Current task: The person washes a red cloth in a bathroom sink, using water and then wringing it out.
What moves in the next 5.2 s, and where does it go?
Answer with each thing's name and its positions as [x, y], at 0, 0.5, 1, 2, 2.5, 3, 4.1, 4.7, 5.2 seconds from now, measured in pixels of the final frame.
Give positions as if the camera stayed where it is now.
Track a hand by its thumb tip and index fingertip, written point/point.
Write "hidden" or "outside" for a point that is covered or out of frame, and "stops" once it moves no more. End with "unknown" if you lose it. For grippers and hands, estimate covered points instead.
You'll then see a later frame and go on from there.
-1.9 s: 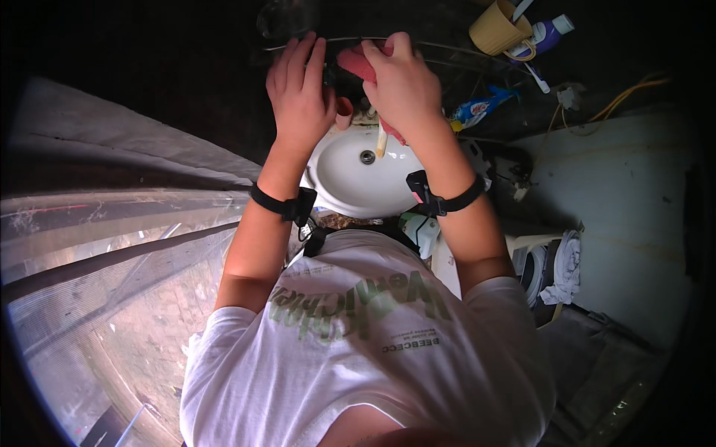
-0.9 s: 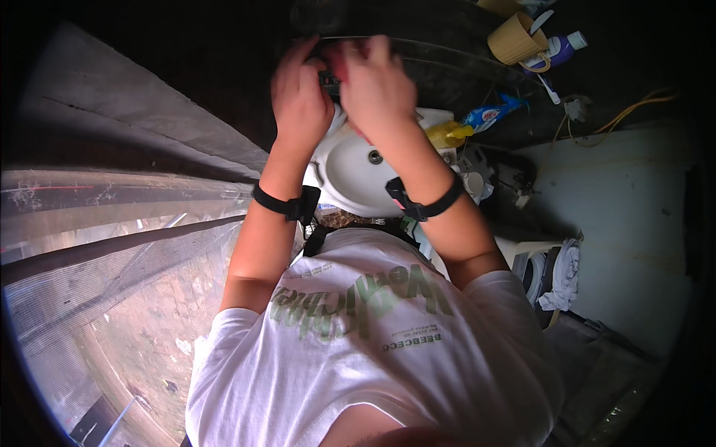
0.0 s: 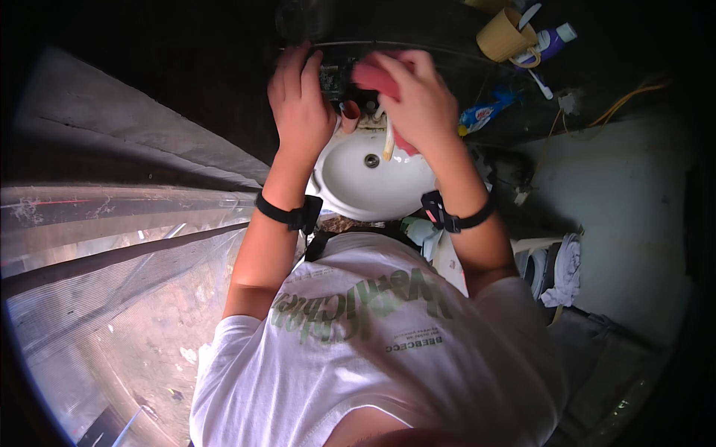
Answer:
red cloth: [377, 77] [393, 65] [376, 66] [344, 72] [335, 69] [326, 63] [408, 43] [424, 47] [424, 47]
left hand: [311, 86]/[316, 48] [330, 83]/[347, 41] [329, 79]/[348, 42] [321, 73]/[314, 31] [301, 92]/[297, 50] [300, 98]/[297, 55] [340, 94]/[349, 45] [339, 90]/[350, 44] [340, 80]/[356, 42]
right hand: [387, 95]/[380, 57] [407, 80]/[400, 47] [397, 78]/[387, 46] [356, 83]/[353, 52] [356, 81]/[351, 54] [345, 77]/[340, 48] [380, 21]/outside [378, 36]/[378, 25] [372, 35]/[375, 31]

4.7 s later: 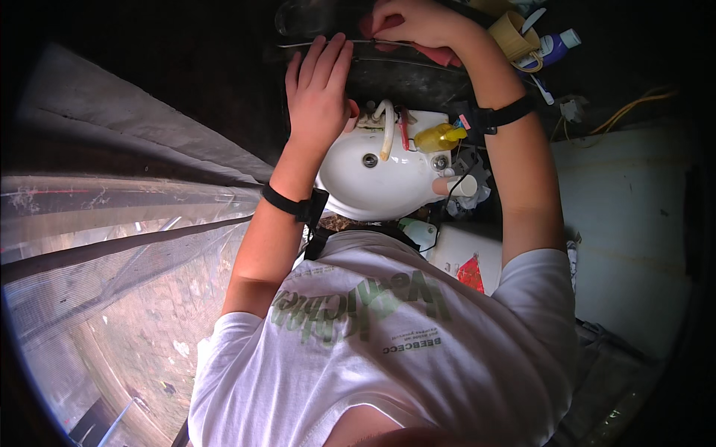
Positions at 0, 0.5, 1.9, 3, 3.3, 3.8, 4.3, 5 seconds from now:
red cloth: [423, 49] [423, 49] [425, 54] [420, 52] [422, 48] [415, 46] [419, 49] [441, 68]
right hand: [377, 38]/[378, 27] [372, 37]/[375, 33] [367, 29]/[375, 29] [373, 34]/[368, 36] [381, 36]/[374, 35] [366, 32]/[369, 27] [364, 23]/[376, 24] [437, 69]/[431, 34]

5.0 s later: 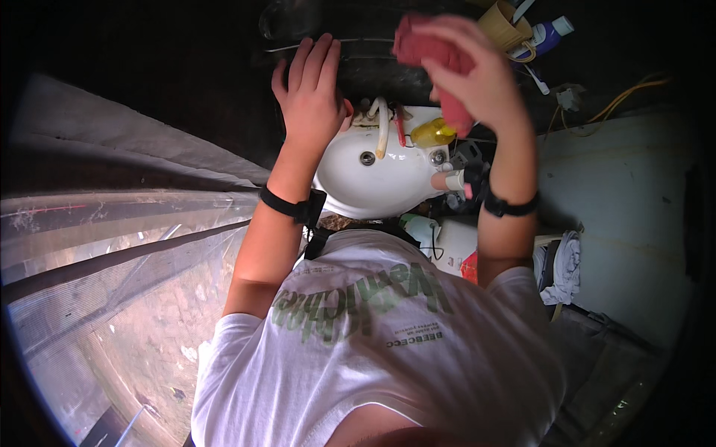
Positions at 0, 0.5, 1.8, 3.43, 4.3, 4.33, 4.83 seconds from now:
red cloth: [436, 63] [413, 69] [377, 65] [380, 94] [388, 73] [388, 72] [373, 95]
right hand: [432, 63]/[424, 27] [416, 80]/[420, 49] [379, 87]/[374, 54] [402, 66]/[373, 55] [416, 48]/[397, 31] [420, 50]/[402, 32] [385, 64]/[352, 49]

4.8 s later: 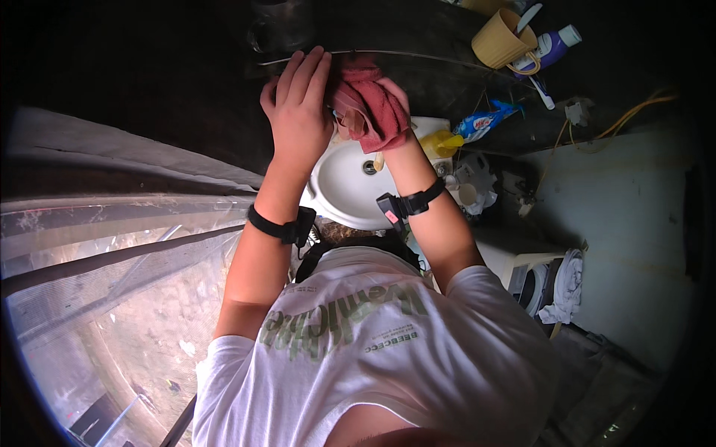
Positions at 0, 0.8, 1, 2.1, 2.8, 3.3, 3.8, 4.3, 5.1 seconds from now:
red cloth: [367, 105] [407, 158] [414, 158] [398, 143] [422, 151] [410, 140] [390, 137] [388, 117] [328, 96]
left hand: [315, 97]/[328, 53] [391, 128]/[387, 114] [389, 119]/[384, 119] [381, 138]/[386, 124] [379, 140]/[397, 123] [378, 129]/[373, 115] [400, 144]/[397, 116] [359, 130]/[355, 110] [280, 105]/[286, 62]
right hand: [381, 73]/[346, 59] [418, 141]/[393, 123] [429, 148]/[403, 126] [431, 138]/[426, 123] [456, 138]/[444, 120] [439, 129]/[432, 116] [407, 129]/[418, 118] [400, 94]/[396, 84] [340, 67]/[328, 59]

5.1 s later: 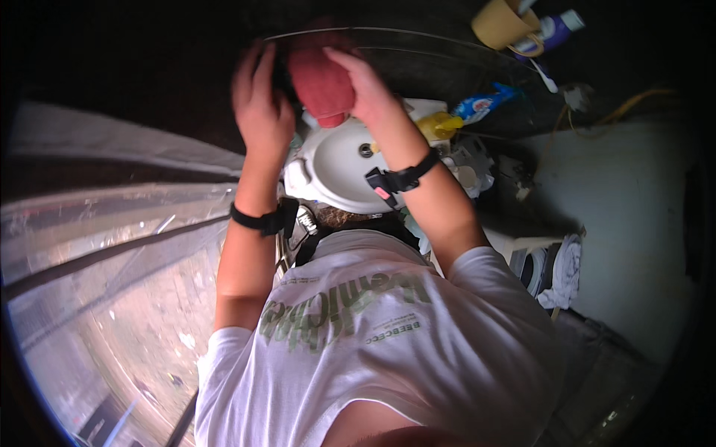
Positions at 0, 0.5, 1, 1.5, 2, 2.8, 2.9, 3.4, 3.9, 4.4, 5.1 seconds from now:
red cloth: [321, 80] [466, 81] [486, 75] [488, 76] [477, 75] [454, 74] [426, 62] [478, 80] [479, 78] [427, 60] [340, 18]
left hand: [272, 91]/[277, 47] [330, 85]/[348, 48] [354, 65]/[376, 28] [347, 61]/[368, 27] [350, 61]/[367, 27] [352, 63]/[371, 30] [356, 62]/[373, 29] [357, 61]/[373, 29] [350, 62]/[370, 29] [347, 65]/[366, 31] [374, 64]/[376, 31]
right hand: [332, 51]/[320, 43] [492, 73]/[480, 58] [508, 69]/[500, 54] [506, 70]/[495, 51] [493, 69]/[482, 50] [463, 66]/[446, 48] [446, 59]/[428, 43] [498, 73]/[487, 55] [494, 69]/[484, 49] [435, 51]/[421, 34] [376, 41]/[361, 33]

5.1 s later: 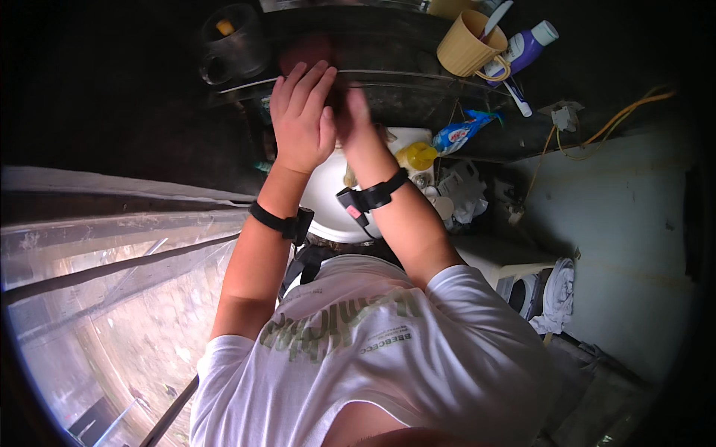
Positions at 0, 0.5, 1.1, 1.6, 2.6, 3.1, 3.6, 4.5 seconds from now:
red cloth: [310, 54] [313, 96] [438, 106] [456, 96] [476, 110] [473, 114] [422, 106] [384, 85]
left hand: [332, 104]/[334, 70] [288, 113]/[277, 78] [286, 108]/[282, 75] [287, 106]/[282, 74] [281, 105]/[275, 74] [285, 107]/[279, 75] [285, 108]/[283, 73] [278, 116]/[284, 74]
right hand: [346, 75]/[331, 68] [331, 82]/[312, 72] [442, 103]/[431, 82] [475, 90]/[467, 73] [494, 104]/[485, 86] [488, 105]/[476, 86] [430, 97]/[414, 80] [395, 76]/[382, 61]

